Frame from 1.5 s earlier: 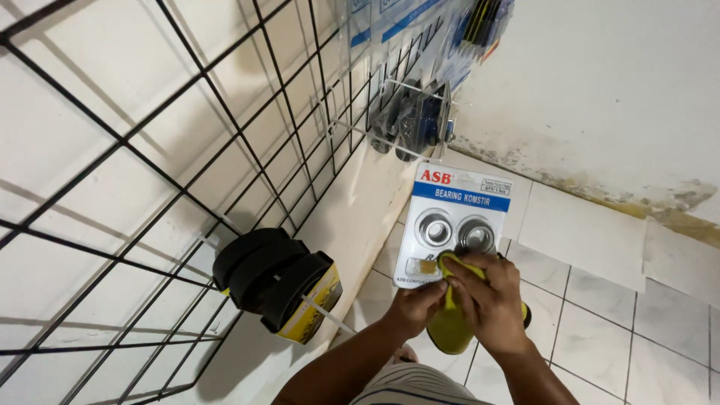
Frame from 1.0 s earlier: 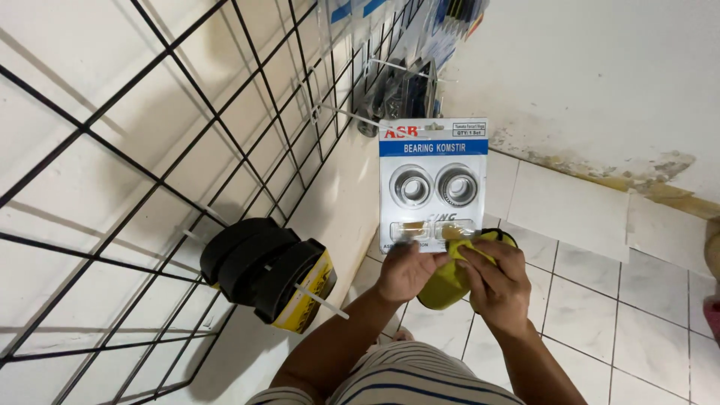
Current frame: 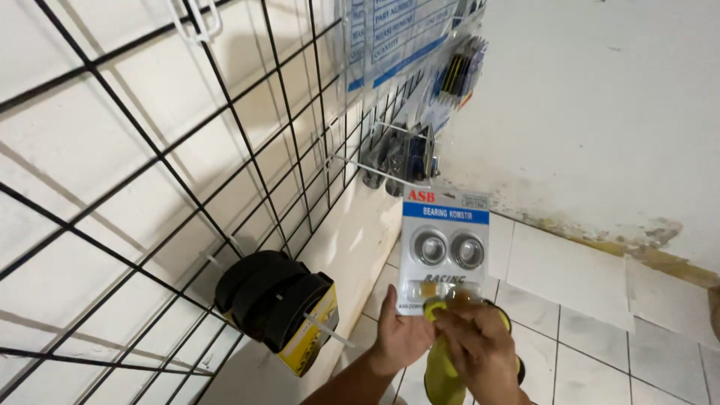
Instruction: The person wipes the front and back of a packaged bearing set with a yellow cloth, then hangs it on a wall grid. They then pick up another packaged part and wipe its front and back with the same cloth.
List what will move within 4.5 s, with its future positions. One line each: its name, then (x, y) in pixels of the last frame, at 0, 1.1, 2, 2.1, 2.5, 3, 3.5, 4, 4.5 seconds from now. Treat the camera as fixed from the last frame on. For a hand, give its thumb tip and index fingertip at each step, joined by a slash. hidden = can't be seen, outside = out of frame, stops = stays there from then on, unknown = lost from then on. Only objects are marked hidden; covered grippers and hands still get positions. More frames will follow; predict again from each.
ASB bearing set blister pack: (446, 250) (449, 256) (416, 255) (416, 256) (425, 265) (431, 268) (451, 288) (441, 275) (464, 304)
yellow cleaning cloth: (446, 362) (427, 366) (441, 354) (443, 356) (463, 349) (450, 360) (473, 352) (454, 364) (494, 353)
left hand: (392, 286)/(440, 274) (398, 293)/(429, 309) (419, 313)/(420, 279) (422, 313)/(420, 283) (423, 322)/(418, 289) (424, 322)/(423, 287) (427, 339)/(430, 299) (425, 328)/(417, 294) (426, 346)/(436, 321)
right hand: (443, 329)/(439, 314) (415, 332)/(409, 314) (457, 322)/(453, 309) (453, 327)/(448, 315) (489, 319)/(485, 303) (473, 327)/(485, 309) (501, 304)/(515, 299) (475, 322)/(487, 318) (528, 301)/(539, 300)

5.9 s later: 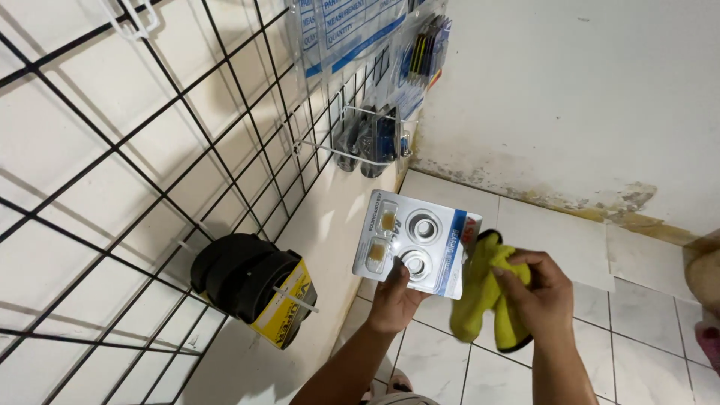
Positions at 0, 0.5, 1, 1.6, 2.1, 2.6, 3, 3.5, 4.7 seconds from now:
ASB bearing set blister pack: (416, 244) (407, 238) (406, 241) (405, 242) (399, 243) (409, 242) stops
yellow cleaning cloth: (488, 292) (433, 310) (433, 316) (427, 314) (426, 317) (432, 311) (436, 326) (411, 300) (412, 319)
left hand: (405, 272)/(414, 248) (399, 266)/(406, 247) (400, 268)/(411, 248) (406, 283)/(401, 261) (390, 269)/(401, 250) (395, 266)/(411, 248) (415, 290)/(401, 268) (396, 271)/(409, 259) (406, 284)/(412, 263)
right hand: (497, 276)/(508, 265) (438, 283)/(432, 265) (438, 297)/(429, 279) (436, 290)/(425, 275) (431, 292)/(421, 278) (420, 286)/(411, 265) (431, 283)/(418, 274) (407, 294)/(408, 260) (400, 283)/(399, 260)

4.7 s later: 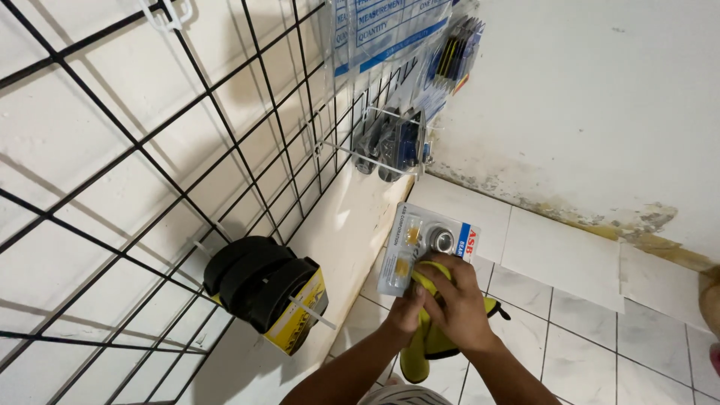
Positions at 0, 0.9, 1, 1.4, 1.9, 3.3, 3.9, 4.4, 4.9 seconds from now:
ASB bearing set blister pack: (428, 254) (434, 254) (432, 254) (427, 254) (435, 254) (439, 257) (433, 261) (443, 268) (436, 284)
yellow cleaning cloth: (426, 328) (433, 326) (433, 326) (434, 315) (463, 301) (442, 328) (443, 325) (449, 327) (470, 321)
left hand: (420, 292)/(428, 272) (421, 301)/(423, 294) (421, 300)/(426, 295) (420, 301)/(429, 302) (433, 301)/(440, 284) (435, 314)/(442, 291) (434, 321)/(438, 309) (438, 326)/(445, 311) (430, 328)/(438, 310)
right hand: (416, 290)/(417, 267) (420, 294)/(431, 262) (422, 295)/(425, 267) (419, 294)/(435, 259) (478, 264)/(485, 238) (435, 306)/(420, 284) (440, 282)/(436, 259) (441, 305)/(433, 293) (492, 267)/(488, 252)

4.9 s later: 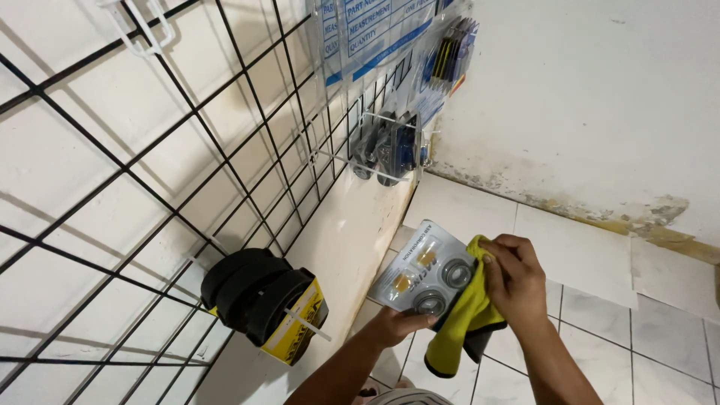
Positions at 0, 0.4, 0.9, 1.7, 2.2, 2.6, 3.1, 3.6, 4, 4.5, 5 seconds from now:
ASB bearing set blister pack: (433, 279) (412, 244) (406, 248) (425, 294) (425, 298) (422, 292) (424, 297) (424, 297) (421, 283) (420, 260) (422, 257)
yellow cleaning cloth: (467, 315) (427, 324) (427, 327) (473, 309) (458, 311) (461, 298) (459, 313) (460, 311) (458, 322) (458, 297) (455, 312)
left hand: (428, 323)/(436, 305) (415, 286)/(418, 268) (408, 290)/(414, 278) (416, 331)/(428, 307) (420, 329)/(428, 309) (417, 327)/(424, 307) (425, 330)/(429, 314) (424, 334)/(431, 312) (417, 322)/(420, 311) (420, 298)/(422, 287) (422, 294)/(424, 278)
right hand: (487, 260)/(482, 245) (442, 302)/(434, 285) (443, 299)/(434, 282) (451, 248)/(438, 228) (457, 243)/(458, 233) (469, 233)/(462, 218) (450, 245)/(447, 237) (464, 240)/(455, 235) (457, 252)/(454, 247) (482, 244)/(478, 232) (474, 265)/(469, 251)

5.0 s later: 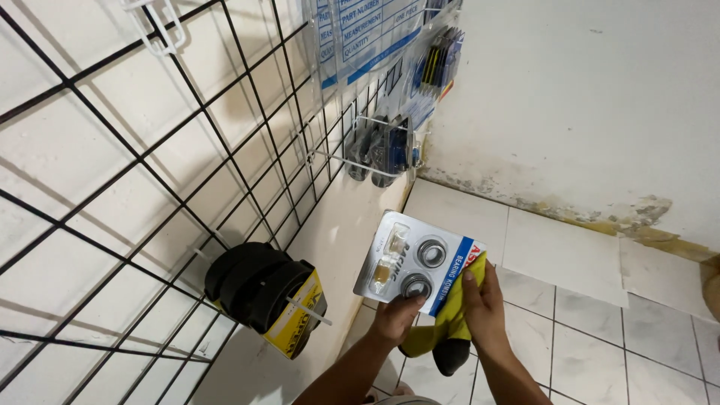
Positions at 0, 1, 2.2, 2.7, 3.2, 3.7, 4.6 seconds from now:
ASB bearing set blister pack: (419, 266) (446, 282) (428, 271) (424, 266) (422, 259) (434, 248) (553, 123)
yellow cleaning cloth: (452, 320) (502, 299) (465, 316) (457, 322) (449, 307) (451, 298) (568, 183)
left hand: (420, 303)/(421, 286) (385, 332)/(388, 268) (408, 285)/(388, 242) (401, 279)/(381, 238) (401, 272)/(383, 233) (412, 258)/(395, 221) (541, 134)/(505, 99)
right hand: (470, 273)/(465, 259) (506, 267)/(500, 263) (473, 261)/(464, 254) (466, 269)/(459, 268) (463, 266)/(454, 259) (473, 251)/(462, 246) (588, 124)/(572, 130)

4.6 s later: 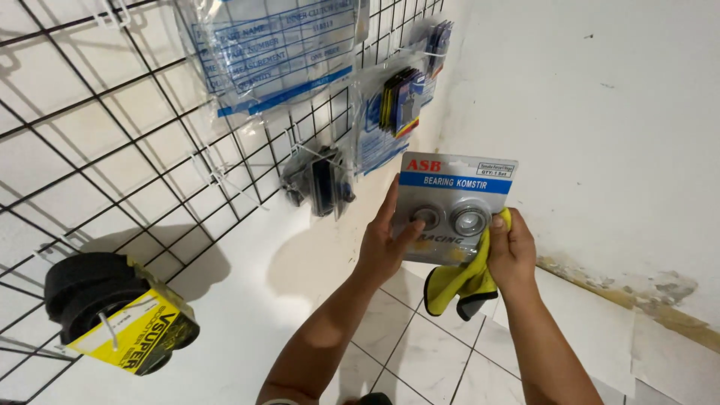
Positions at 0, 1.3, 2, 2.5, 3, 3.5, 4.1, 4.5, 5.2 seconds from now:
ASB bearing set blister pack: (450, 211) outside outside outside outside outside outside outside outside
yellow cleaning cloth: (466, 279) (486, 45) outside outside outside outside outside outside outside
left hand: (422, 225)/(398, 179) outside outside outside outside outside outside outside outside
right hand: (495, 217)/(481, 220) outside outside outside outside outside outside outside outside

